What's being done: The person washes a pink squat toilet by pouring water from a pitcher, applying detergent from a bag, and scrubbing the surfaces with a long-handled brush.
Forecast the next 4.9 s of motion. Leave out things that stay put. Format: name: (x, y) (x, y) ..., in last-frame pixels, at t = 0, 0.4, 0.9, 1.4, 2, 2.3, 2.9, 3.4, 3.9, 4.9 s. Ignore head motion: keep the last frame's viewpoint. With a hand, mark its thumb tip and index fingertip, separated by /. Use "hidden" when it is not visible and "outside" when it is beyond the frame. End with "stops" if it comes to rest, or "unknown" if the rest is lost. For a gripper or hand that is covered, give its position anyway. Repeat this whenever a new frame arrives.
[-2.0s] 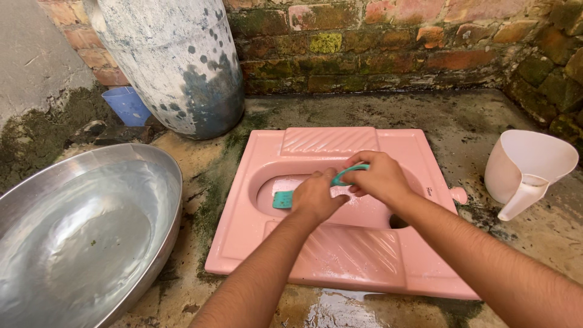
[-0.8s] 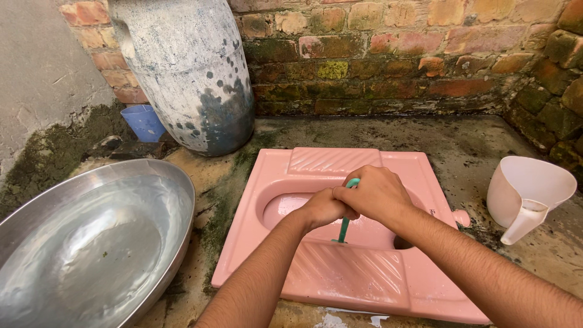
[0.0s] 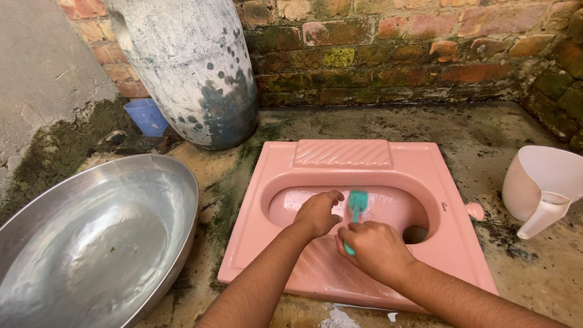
teal long-handled scrub brush: (354, 219) (347, 229) (353, 235) (358, 235) (368, 234) (367, 235) (380, 238) (385, 243) (383, 239) (353, 227)
left hand: (338, 220)/(340, 199) (337, 218)/(338, 198) (335, 216)/(336, 201) (339, 217)/(339, 203) (344, 220)/(343, 207) (348, 225)/(348, 210) (354, 227)/(353, 212) (353, 228)/(352, 213) (353, 230)/(351, 216) (342, 236)/(344, 224)
right hand: (342, 241)/(349, 239) (347, 231)/(348, 230) (354, 251)/(360, 252) (361, 249)/(363, 247) (365, 252)/(367, 249) (372, 234)/(370, 232) (377, 242)/(380, 243) (386, 258)/(385, 254) (375, 273)/(382, 269) (368, 255)/(356, 222)

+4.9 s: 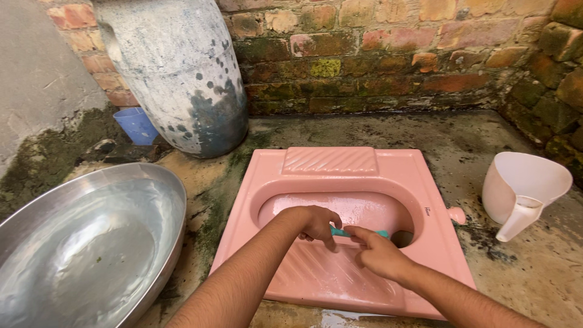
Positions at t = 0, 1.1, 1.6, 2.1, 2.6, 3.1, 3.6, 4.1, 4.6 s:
teal long-handled scrub brush: (344, 233) (359, 240) (369, 242) (373, 235) (381, 235) (391, 235) (372, 224) (321, 205) (343, 212)
left hand: (333, 243)/(335, 231) (330, 241)/(334, 231) (351, 245)/(356, 242) (356, 242)/(356, 239) (361, 250)/(361, 243) (378, 253)/(376, 247) (355, 228)/(354, 225) (296, 214)/(299, 203) (371, 237)/(363, 235)
right hand: (359, 261)/(347, 229) (401, 226)/(389, 222) (399, 221)/(390, 217) (399, 217)/(394, 215) (399, 216)/(395, 215) (399, 215)/(397, 215) (399, 215)/(396, 217) (386, 217)/(386, 219) (353, 206)/(344, 227)

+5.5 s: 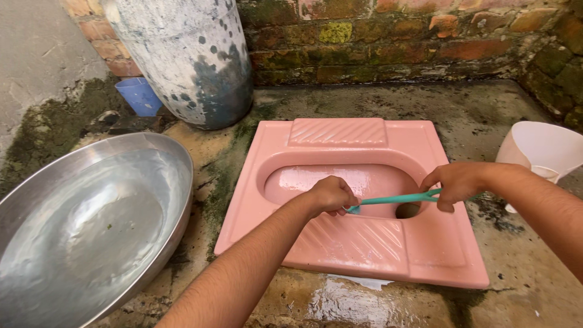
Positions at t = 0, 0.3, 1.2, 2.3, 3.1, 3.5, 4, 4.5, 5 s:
teal long-handled scrub brush: (392, 200) (401, 197) (326, 199) (325, 193) (331, 202) (346, 191) (362, 197) (330, 207) (318, 190)
left hand: (359, 202)/(350, 202) (353, 202)/(343, 201) (267, 175)/(269, 177) (279, 178)/(280, 182) (284, 188)/(282, 187) (280, 188)/(279, 188) (286, 188)/(287, 188) (265, 179)/(267, 178) (255, 178)/(254, 176)
right hand: (451, 210)/(425, 195) (468, 177)/(444, 179) (368, 213)/(356, 195) (349, 215)/(341, 201) (366, 212)/(356, 199) (381, 211)/(367, 196) (412, 214)/(395, 194) (374, 217)/(360, 201) (347, 203)/(340, 185)

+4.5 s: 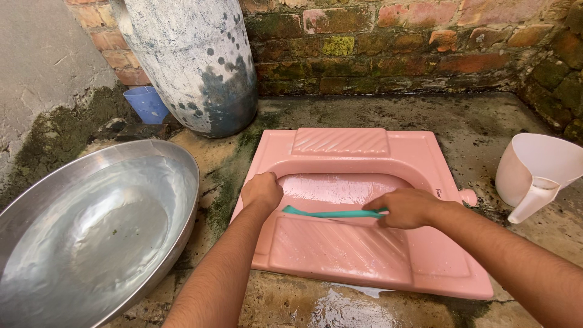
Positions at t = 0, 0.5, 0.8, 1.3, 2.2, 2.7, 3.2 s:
teal long-handled scrub brush: (337, 214) (326, 198) (321, 162) (316, 167) (339, 184) (319, 188) (294, 195)
left hand: (273, 186)/(275, 185) (263, 186)/(262, 184) (256, 185)/(254, 183) (258, 185)/(257, 183) (264, 195)/(265, 193) (259, 193)/(261, 191) (259, 192)/(261, 190)
right hand: (381, 225)/(367, 208) (355, 211)/(347, 193) (350, 183)/(347, 165) (341, 198)/(336, 180) (395, 205)/(378, 188) (348, 185)/(361, 193) (321, 204)/(318, 198)

